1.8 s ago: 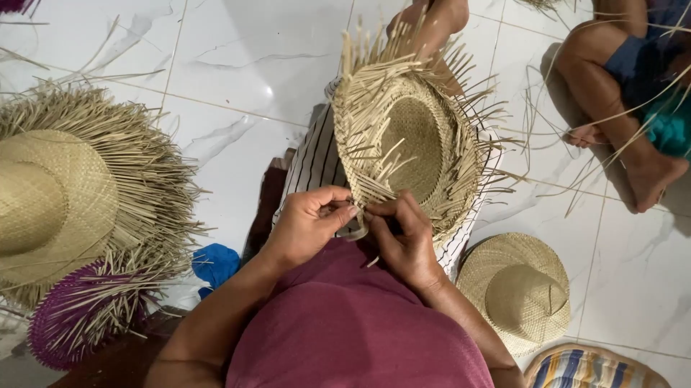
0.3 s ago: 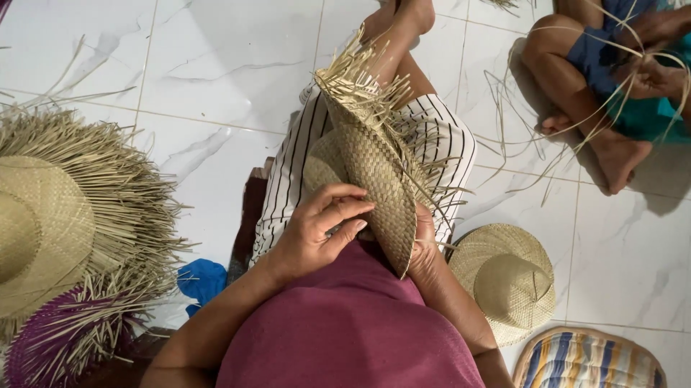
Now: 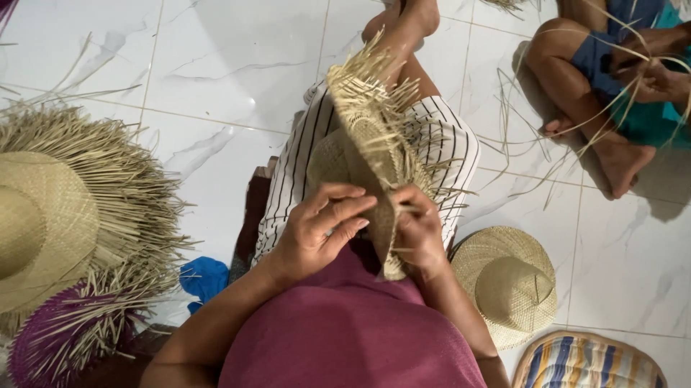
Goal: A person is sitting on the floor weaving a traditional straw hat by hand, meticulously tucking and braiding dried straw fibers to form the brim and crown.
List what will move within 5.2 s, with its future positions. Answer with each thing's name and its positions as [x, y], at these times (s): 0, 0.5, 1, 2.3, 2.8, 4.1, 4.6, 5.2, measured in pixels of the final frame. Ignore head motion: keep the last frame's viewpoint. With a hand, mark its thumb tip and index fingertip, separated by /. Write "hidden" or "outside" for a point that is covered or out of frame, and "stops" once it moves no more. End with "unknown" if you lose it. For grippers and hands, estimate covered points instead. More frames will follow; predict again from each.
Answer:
partly woven straw hat with loose fringe: [369, 162] [372, 157] [368, 159] [369, 159] [370, 159] [369, 160] [380, 146] [345, 153]
left hand: [361, 220]/[371, 200] [338, 262]/[355, 258] [337, 211]/[351, 209] [341, 250]/[341, 248] [335, 220]/[326, 205] [328, 222]/[319, 209] [384, 214]/[377, 199] [325, 206]/[309, 186]
right hand: [393, 216]/[389, 208] [362, 217]/[360, 207] [356, 221]/[352, 211] [362, 216]/[359, 205] [357, 226]/[353, 216] [356, 228]/[351, 218] [408, 222]/[404, 214] [348, 210]/[339, 201]

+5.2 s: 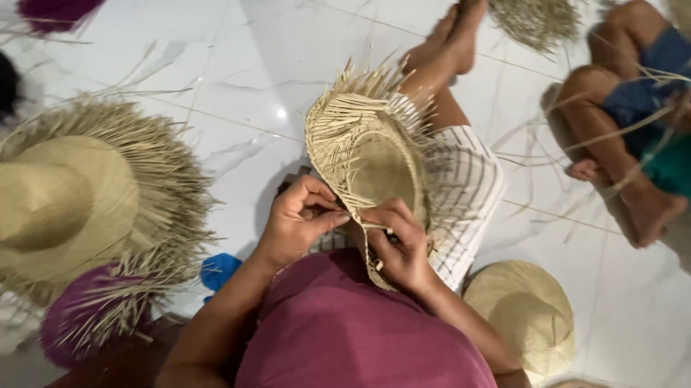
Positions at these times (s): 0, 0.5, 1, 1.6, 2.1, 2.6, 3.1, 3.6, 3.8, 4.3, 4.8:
partly woven straw hat with loose fringe: [373, 170] [363, 176] [361, 175] [363, 174] [597, 145] [436, 164] [428, 172] stops
left hand: [348, 219]/[335, 198] [321, 225]/[310, 205] [317, 226]/[305, 209] [320, 227]/[309, 214] [586, 274]/[597, 228] [354, 179]/[344, 169] [359, 186]/[359, 193] [348, 174]/[346, 175] [346, 174]/[344, 174] [346, 172]/[342, 171] [337, 173]/[342, 173]
right hand: [369, 224]/[362, 214] [343, 229]/[337, 219] [347, 232]/[341, 220] [354, 232]/[344, 222] [555, 249]/[565, 245] [380, 195]/[369, 183] [371, 196]/[357, 178] [363, 203]/[348, 179] [366, 214]/[345, 185] [376, 220]/[354, 203] [382, 226]/[364, 209]

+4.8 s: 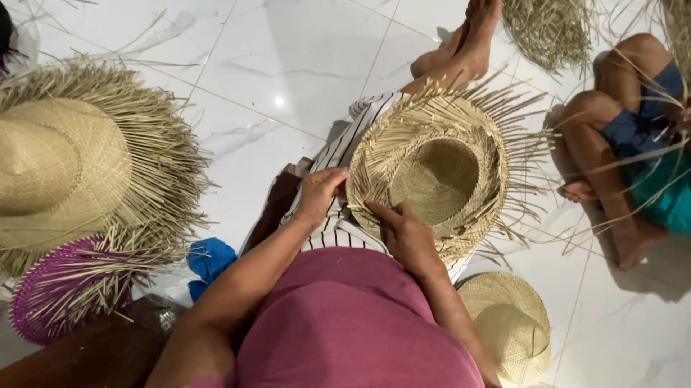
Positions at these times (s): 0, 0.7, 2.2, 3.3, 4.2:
partly woven straw hat with loose fringe: [430, 176] [429, 180] [437, 161] [442, 163] [443, 165]
left hand: [343, 170]/[347, 170] [346, 172]/[345, 178] [357, 172]/[359, 156] [376, 184]/[376, 159] [386, 177]/[386, 167]
right hand: [385, 225]/[367, 207] [385, 227]/[365, 210] [407, 208]/[407, 204] stops

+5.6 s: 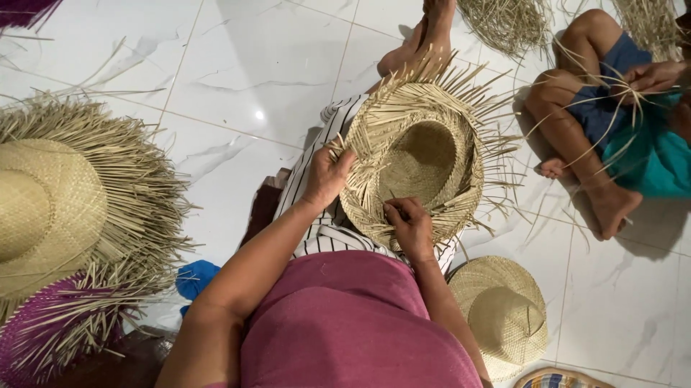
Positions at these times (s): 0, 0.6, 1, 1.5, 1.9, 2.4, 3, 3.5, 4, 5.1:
partly woven straw hat with loose fringe: [413, 162] [413, 165] [414, 167] [414, 168] [413, 167] [413, 167] [429, 157] [407, 163] [407, 166] [403, 168]
left hand: [351, 153]/[353, 159] [358, 139]/[354, 155] [362, 144]/[361, 150] [370, 116]/[367, 133] [371, 133]/[366, 126] [371, 143]/[381, 130] [348, 72]/[392, 95] [326, 166]/[328, 154] [338, 183]/[334, 153] [341, 162]/[341, 171]
right hand: [383, 209]/[384, 205] [382, 209]/[384, 205] [382, 208]/[384, 205] [385, 209]/[386, 205] [382, 210]/[385, 206] [382, 210]/[384, 206] [402, 200]/[404, 200] [359, 179]/[361, 169] [379, 175]/[373, 163] [383, 173]/[377, 161]

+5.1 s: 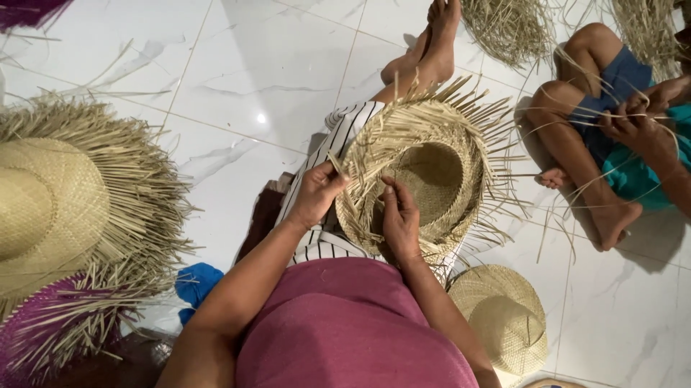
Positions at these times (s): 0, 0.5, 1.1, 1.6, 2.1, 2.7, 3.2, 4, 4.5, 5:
partly woven straw hat with loose fringe: [412, 181] [414, 181] [415, 182] [415, 184] [415, 184] [416, 185] [413, 183] [414, 181] [414, 182] [428, 170]
left hand: [350, 173]/[350, 181] [358, 143]/[351, 166] [360, 147]/[360, 155] [372, 154]/[378, 150] [376, 150]/[376, 148] [371, 136]/[373, 153] [369, 154]/[366, 147] [387, 142]/[373, 160] [371, 158]/[371, 151] [387, 131]/[393, 137]
right hand: [392, 185]/[386, 173] [386, 188]/[382, 175] [387, 189]/[383, 177] [388, 191]/[386, 180] [387, 192]/[385, 179] [384, 192]/[383, 181] [384, 192]/[382, 181] [382, 195]/[381, 190] [382, 197]/[379, 193] [378, 193]/[380, 190]

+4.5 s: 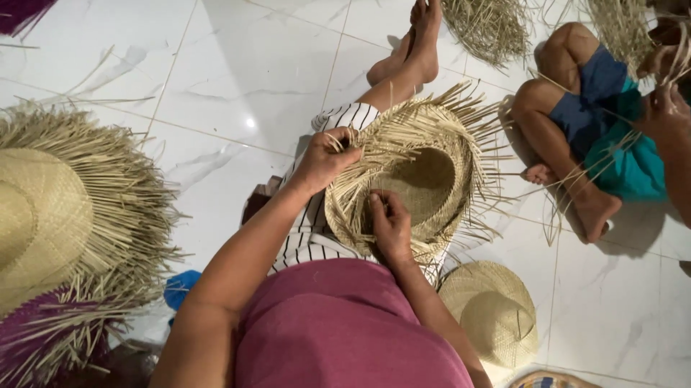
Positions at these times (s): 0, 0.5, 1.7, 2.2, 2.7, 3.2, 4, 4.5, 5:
partly woven straw hat with loose fringe: [403, 180] [415, 168] [414, 175] [416, 178] [413, 178] [415, 179] [414, 175] [455, 165] [398, 166]
left hand: [360, 158]/[359, 152] [374, 131]/[381, 138] [356, 157]/[356, 169] [365, 142]/[361, 167] [369, 139]/[363, 162] [377, 132]/[368, 160] [382, 116]/[381, 131] [378, 185]/[382, 174] [321, 160]/[321, 154]
right hand: [372, 197]/[369, 193] [368, 192]/[369, 190] [399, 150]/[401, 159] [400, 152]/[403, 161] [400, 157]/[400, 165] [402, 155]/[402, 165] [404, 158]/[402, 165] [464, 135]/[463, 144] [365, 187]/[370, 179]

